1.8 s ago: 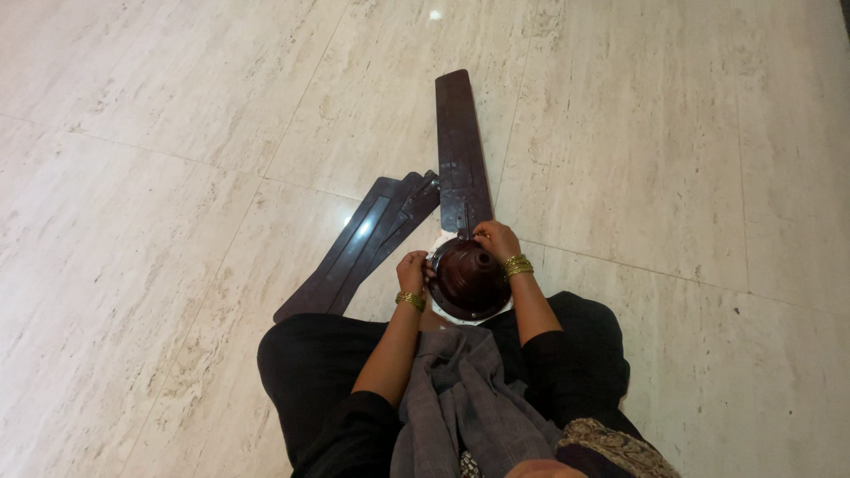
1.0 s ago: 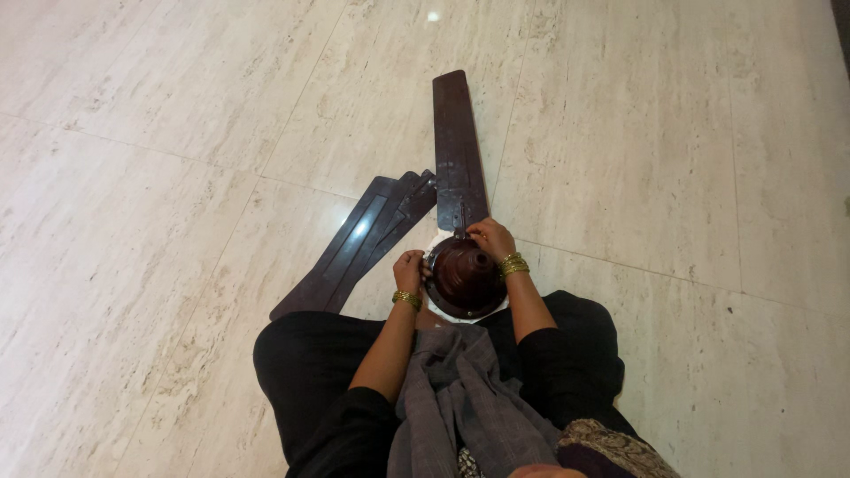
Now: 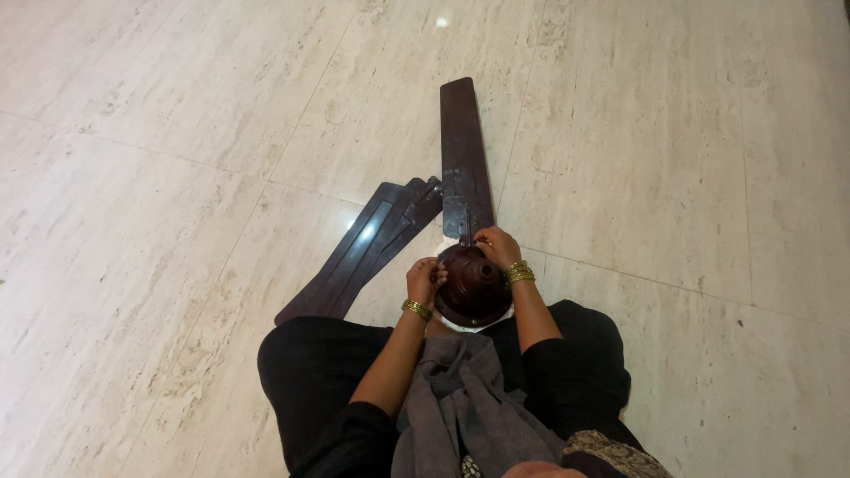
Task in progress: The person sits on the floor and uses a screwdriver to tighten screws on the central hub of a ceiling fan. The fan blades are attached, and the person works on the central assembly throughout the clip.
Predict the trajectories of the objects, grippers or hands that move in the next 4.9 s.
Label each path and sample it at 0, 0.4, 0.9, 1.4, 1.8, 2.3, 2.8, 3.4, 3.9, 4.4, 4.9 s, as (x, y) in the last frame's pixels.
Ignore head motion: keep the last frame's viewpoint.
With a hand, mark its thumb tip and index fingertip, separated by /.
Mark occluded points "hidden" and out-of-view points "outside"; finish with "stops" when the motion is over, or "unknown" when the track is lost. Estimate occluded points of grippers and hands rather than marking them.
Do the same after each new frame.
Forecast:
yellow-handled screwdriver: hidden hidden hidden (490, 237) (472, 248) (444, 267) (513, 233) (508, 230) (511, 232) (494, 225) (476, 215)
left hand: (433, 259)/(437, 257) (433, 257)/(438, 256) (435, 259)/(439, 257) (431, 260)/(436, 257) (424, 257)/(437, 256) (432, 258)/(443, 252) (402, 250)/(412, 248) (415, 251)/(423, 251) (425, 259)/(434, 259) (430, 263)/(436, 260) (433, 256)/(439, 252)
right hand: (475, 243)/(475, 237) (474, 244)/(477, 236) (475, 245)/(477, 237) (474, 236)/(478, 229) (426, 276)/(411, 244) (430, 264)/(422, 248) (500, 221)/(494, 220) (492, 224)/(492, 223) (499, 222)/(510, 233) (487, 225)/(490, 216) (475, 213)/(477, 208)

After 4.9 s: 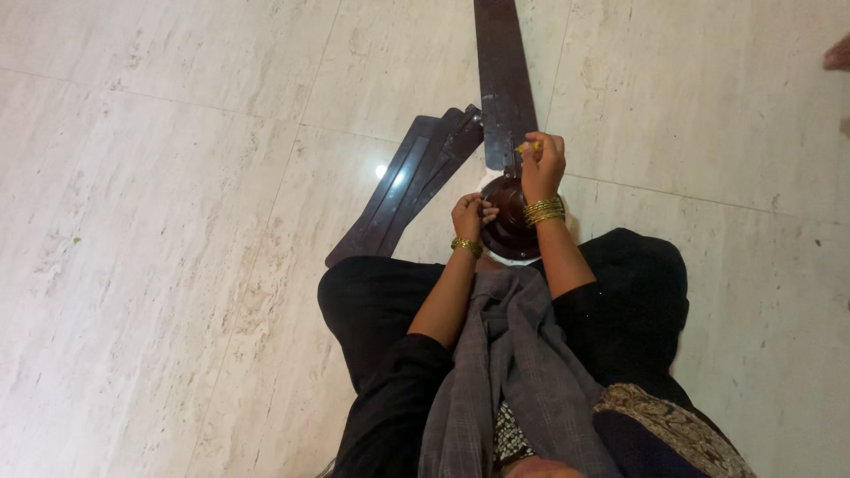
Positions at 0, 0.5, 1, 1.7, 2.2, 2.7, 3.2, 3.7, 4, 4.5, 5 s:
yellow-handled screwdriver: (526, 147) (523, 150) (519, 149) (515, 148) (509, 150) (515, 151) (511, 162) stops
right hand: (525, 145)/(526, 139) (517, 148)/(521, 146) (514, 151)/(520, 138) (509, 150)/(520, 137) (503, 147)/(512, 142) (514, 143)/(521, 133) (501, 147)/(519, 148) (502, 153)/(519, 150) (504, 151)/(513, 147) (506, 151)/(504, 140) (510, 149)/(519, 142)

